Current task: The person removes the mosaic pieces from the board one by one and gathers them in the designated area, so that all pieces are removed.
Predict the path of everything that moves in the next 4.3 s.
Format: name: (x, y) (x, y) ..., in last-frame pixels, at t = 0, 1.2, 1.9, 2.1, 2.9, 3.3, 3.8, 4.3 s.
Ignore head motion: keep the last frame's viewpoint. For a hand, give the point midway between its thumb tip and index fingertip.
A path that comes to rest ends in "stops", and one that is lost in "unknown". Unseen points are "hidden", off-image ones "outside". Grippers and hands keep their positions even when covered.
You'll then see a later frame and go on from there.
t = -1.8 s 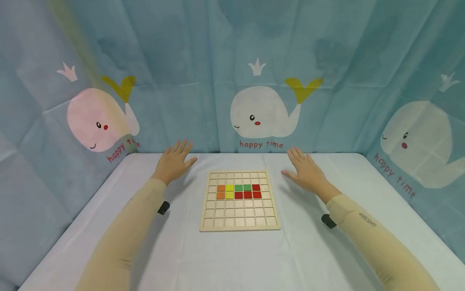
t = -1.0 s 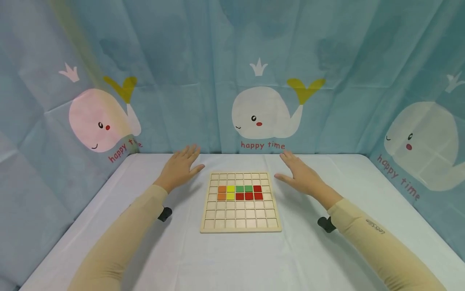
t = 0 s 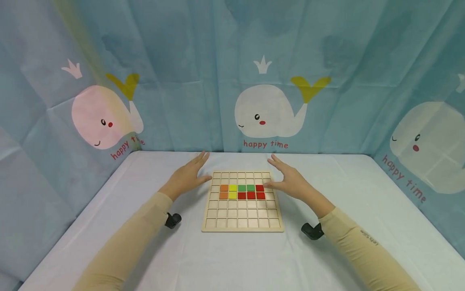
left hand: (205, 166) (202, 177) (205, 184) (205, 186) (204, 191) stops
right hand: (262, 172) (260, 181) (260, 186) stops

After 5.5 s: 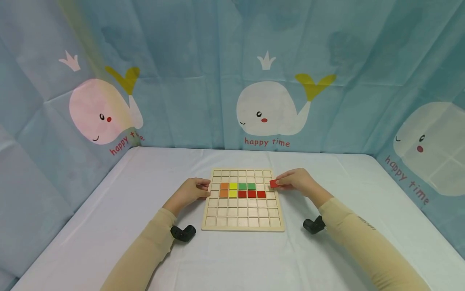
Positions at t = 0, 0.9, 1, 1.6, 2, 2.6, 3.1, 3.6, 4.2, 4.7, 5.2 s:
red square mosaic tile: (274, 184) (284, 182) (284, 182) (289, 182) stops
right hand: (272, 182) (282, 180) (283, 180) (289, 179) (292, 179) (292, 179) (293, 181) (293, 181) (293, 175) (283, 175) (274, 175)

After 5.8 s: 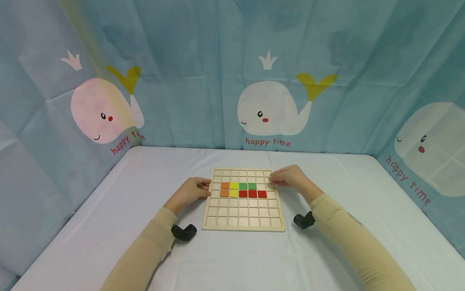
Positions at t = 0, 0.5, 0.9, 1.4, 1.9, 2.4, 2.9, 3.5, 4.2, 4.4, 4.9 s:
right hand: (266, 177) (260, 178) (257, 178) (252, 181) (251, 183) (250, 184) (251, 184) (250, 184) (249, 183) (250, 182) (257, 180)

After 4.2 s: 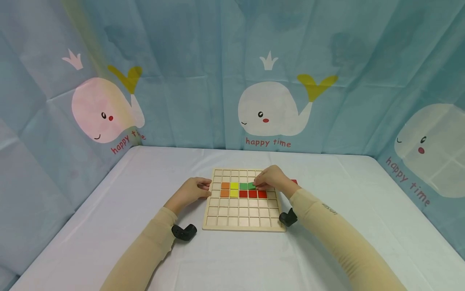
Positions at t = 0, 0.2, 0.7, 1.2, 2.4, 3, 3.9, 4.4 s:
green square mosaic tile: (252, 186) (253, 185) (260, 183) (269, 181) (288, 178) (298, 175) (310, 182) (309, 182)
right hand: (249, 183) (250, 183) (257, 180) (267, 178) (287, 176) (297, 173) (309, 180) (309, 181)

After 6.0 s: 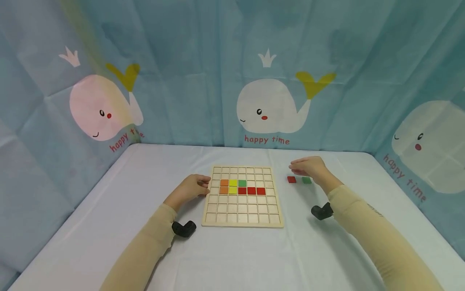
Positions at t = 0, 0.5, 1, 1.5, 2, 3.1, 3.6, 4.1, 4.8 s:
right hand: (288, 165) (275, 168) (263, 171) (255, 174) (249, 177) (240, 181) stops

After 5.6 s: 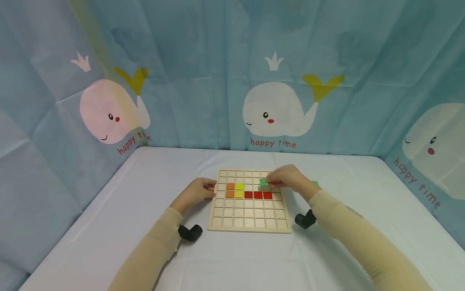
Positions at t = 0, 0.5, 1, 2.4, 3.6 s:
green square mosaic tile: (264, 182) (276, 180) (287, 179) (306, 181) (318, 178)
right hand: (262, 179) (275, 177) (286, 176) (305, 178) (316, 176)

